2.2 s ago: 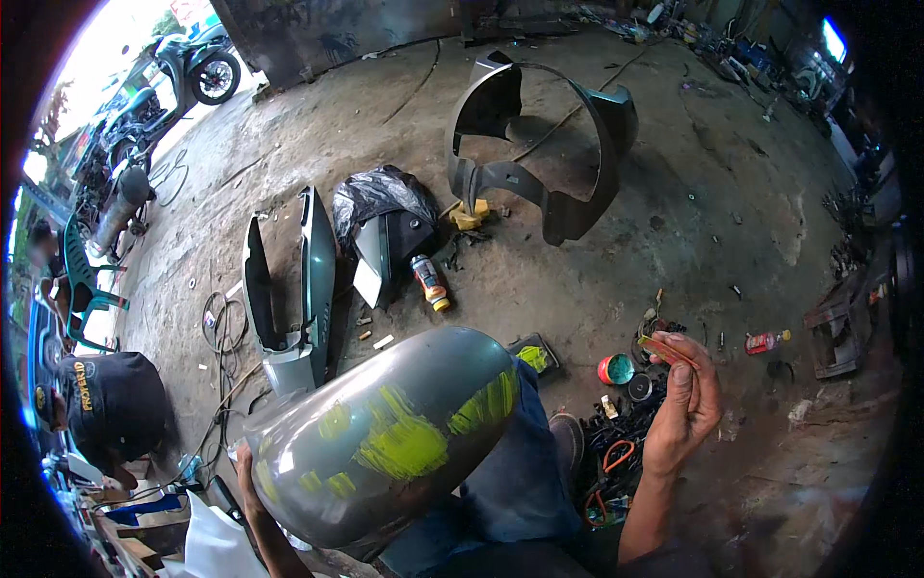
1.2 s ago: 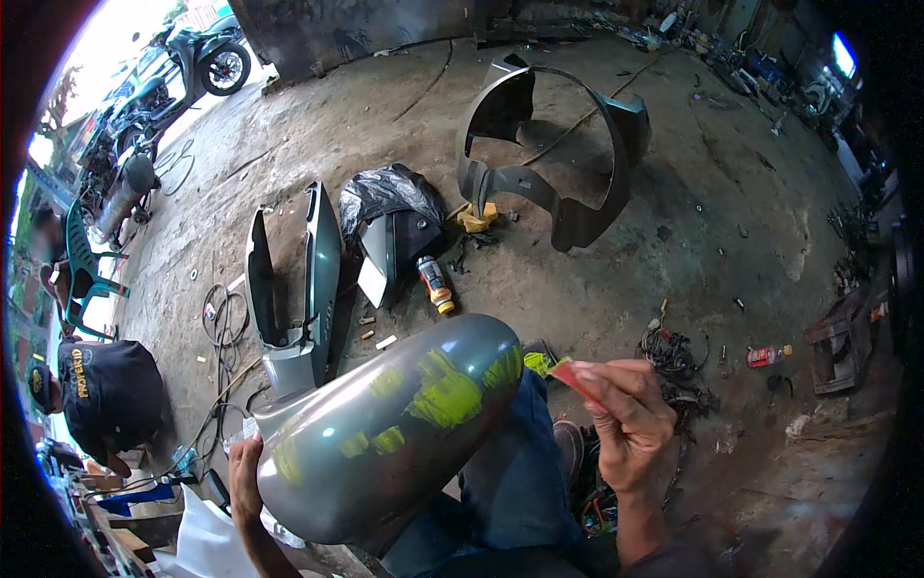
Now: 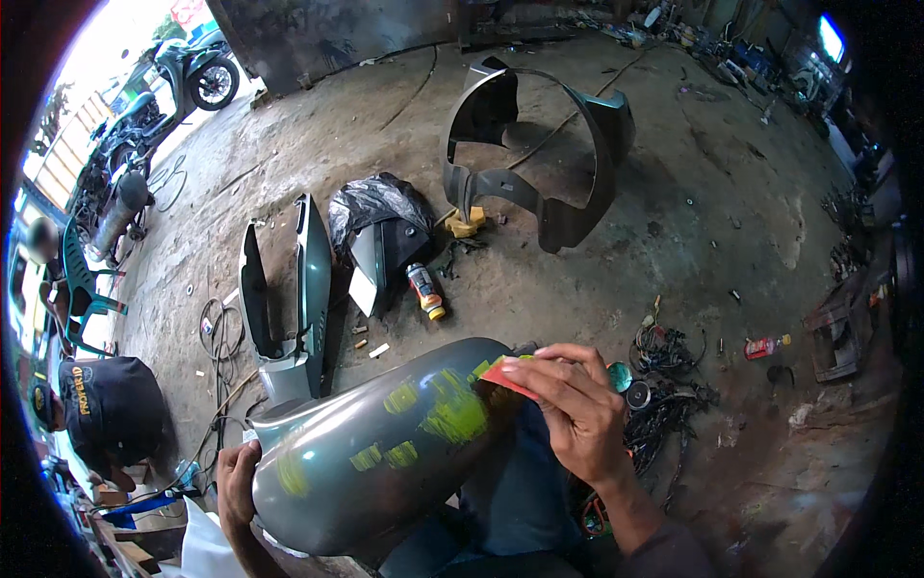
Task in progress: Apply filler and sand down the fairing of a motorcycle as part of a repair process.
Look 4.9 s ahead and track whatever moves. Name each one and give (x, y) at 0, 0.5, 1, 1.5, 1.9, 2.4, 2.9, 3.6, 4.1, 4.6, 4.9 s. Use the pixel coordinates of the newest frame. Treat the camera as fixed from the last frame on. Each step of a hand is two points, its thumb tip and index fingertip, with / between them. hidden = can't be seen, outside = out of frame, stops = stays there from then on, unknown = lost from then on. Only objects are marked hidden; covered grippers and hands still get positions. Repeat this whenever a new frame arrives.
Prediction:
grey motorcycle fender: (383, 445) (385, 450) (381, 441) (366, 443) (364, 441) (371, 438) (377, 442) (380, 447) (382, 447) (391, 432) (383, 421)
red plastic filler spreader: (504, 376) (496, 393) (546, 331) (531, 375) (523, 389) (536, 368) (470, 360) (480, 373) (477, 366) (526, 418) (512, 431)
left hand: (247, 439)/(262, 467) (252, 442)/(261, 469) (245, 443)/(252, 475) (233, 458)/(245, 477) (234, 460)/(246, 481) (244, 456)/(249, 488) (248, 453)/(257, 488) (246, 455)/(255, 487) (250, 454)/(264, 483) (351, 563)/(259, 463) (354, 543)/(253, 443)
right hand: (528, 394)/(505, 368) (526, 410)/(495, 392) (566, 357)/(552, 329) (535, 383)/(532, 372) (531, 392)/(522, 382) (546, 369)/(536, 362) (496, 368)/(464, 351) (507, 379)/(471, 368) (513, 372)/(478, 358) (553, 427)/(532, 414) (532, 443)/(509, 436)

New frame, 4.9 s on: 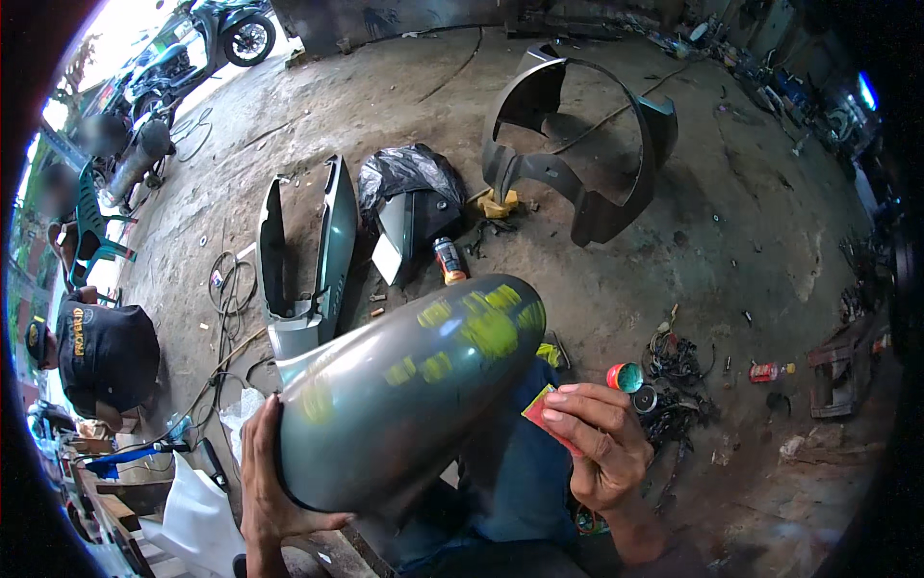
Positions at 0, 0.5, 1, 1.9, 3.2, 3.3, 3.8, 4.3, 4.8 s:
grey motorcycle fender: (404, 393) (451, 366) (416, 383) (406, 390) (406, 377) (407, 372) (404, 372) (403, 378) (406, 380)
red plastic filler spreader: (547, 415) (602, 390) (513, 419) (412, 430) (391, 419) (393, 415) (402, 409) (398, 439) (396, 424)
left hand: (356, 517)/(264, 402) (430, 468)/(337, 326) (377, 492)/(318, 376) (397, 465)/(339, 365) (411, 454)/(353, 352) (411, 454)/(353, 353) (411, 451)/(352, 352) (409, 450)/(348, 354) (405, 469)/(343, 351)
right hand: (564, 429)/(546, 419) (609, 405)/(598, 382) (522, 435)/(503, 426) (433, 454)/(398, 427) (419, 456)/(387, 427) (413, 448)/(380, 417) (424, 425)/(388, 404) (417, 447)/(385, 430) (419, 457)/(380, 437)

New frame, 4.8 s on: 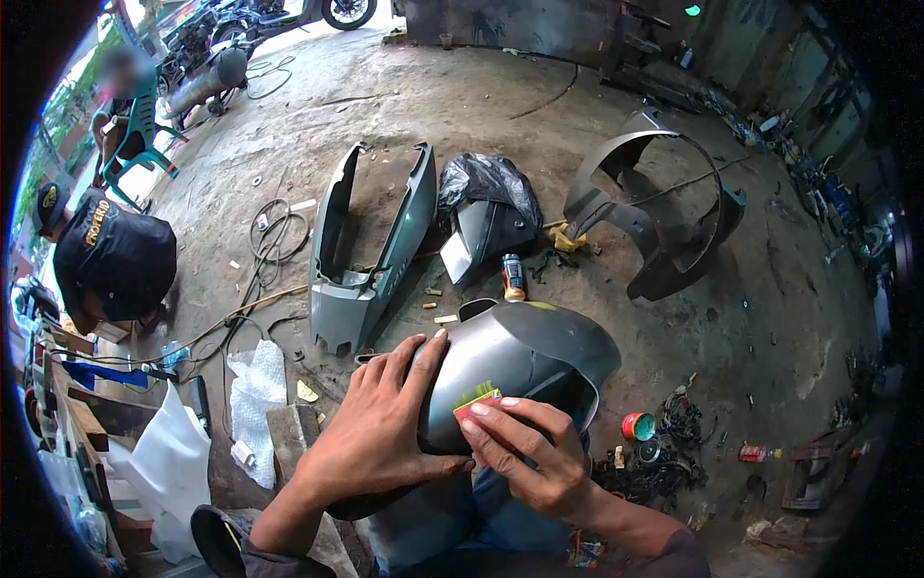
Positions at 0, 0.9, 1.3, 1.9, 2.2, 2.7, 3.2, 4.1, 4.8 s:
grey motorcycle fender: (494, 376) (495, 374) (494, 374) (494, 376) (488, 369) (491, 377) (481, 313) (581, 280) (656, 271)
red plastic filler spreader: (478, 416) (479, 416) (491, 421) (498, 419) (501, 392) (524, 429) (651, 415) (716, 301) (781, 283)
left hand: (464, 463)/(437, 334) (463, 457)/(439, 336) (464, 455)/(438, 333) (464, 456)/(438, 334) (463, 462)/(435, 335) (461, 458)/(437, 331) (449, 416)/(375, 255) (580, 429)/(450, 346) (454, 332)/(469, 294)
right hand: (486, 453)/(465, 426) (492, 454)/(468, 426) (503, 456)/(479, 430) (510, 447)/(491, 423) (517, 419)/(495, 393) (527, 461)/(515, 441) (671, 437)/(649, 399) (743, 333)/(694, 296) (795, 298)/(766, 259)

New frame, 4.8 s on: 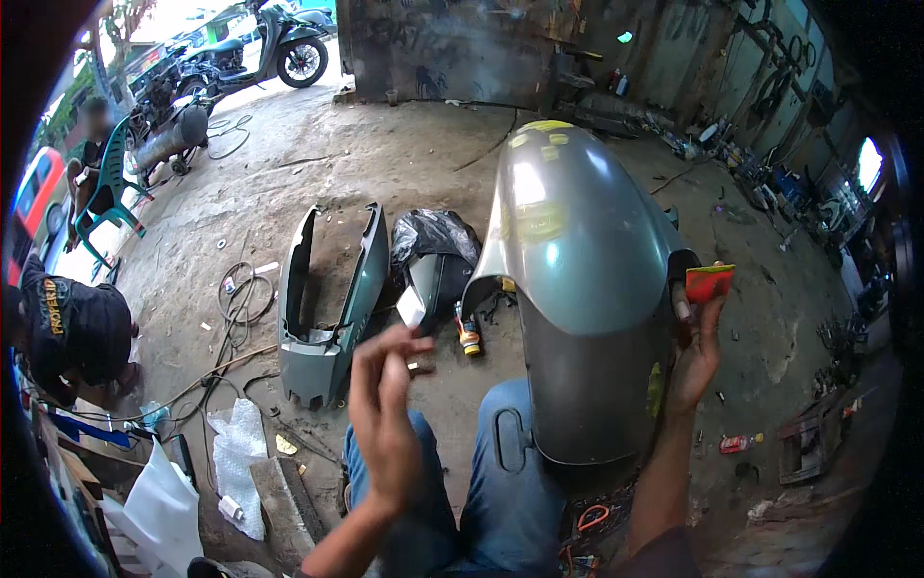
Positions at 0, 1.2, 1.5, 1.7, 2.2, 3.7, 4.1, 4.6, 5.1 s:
grey motorcycle fender: (585, 296) (418, 407) (426, 442) (436, 461) (444, 474) (459, 478) stops
red plastic filler spreader: (709, 283) (648, 387) (533, 425) (533, 427) (524, 426) (529, 426) (521, 449) (545, 425) (550, 439)
left hand: (397, 373)/(410, 340) (276, 419)/(305, 388) (320, 479)/(333, 443) (324, 502)/(342, 473) (380, 544)/(401, 520) (413, 546)/(438, 526) stops
right hand: (724, 294)/(693, 265) (678, 398)/(663, 369) (546, 444)/(544, 409) (541, 445)/(539, 413) (536, 445)/(531, 411) (551, 448)/(533, 410) (539, 472)/(520, 437) (549, 443)/(546, 411) (550, 464)/(544, 422)

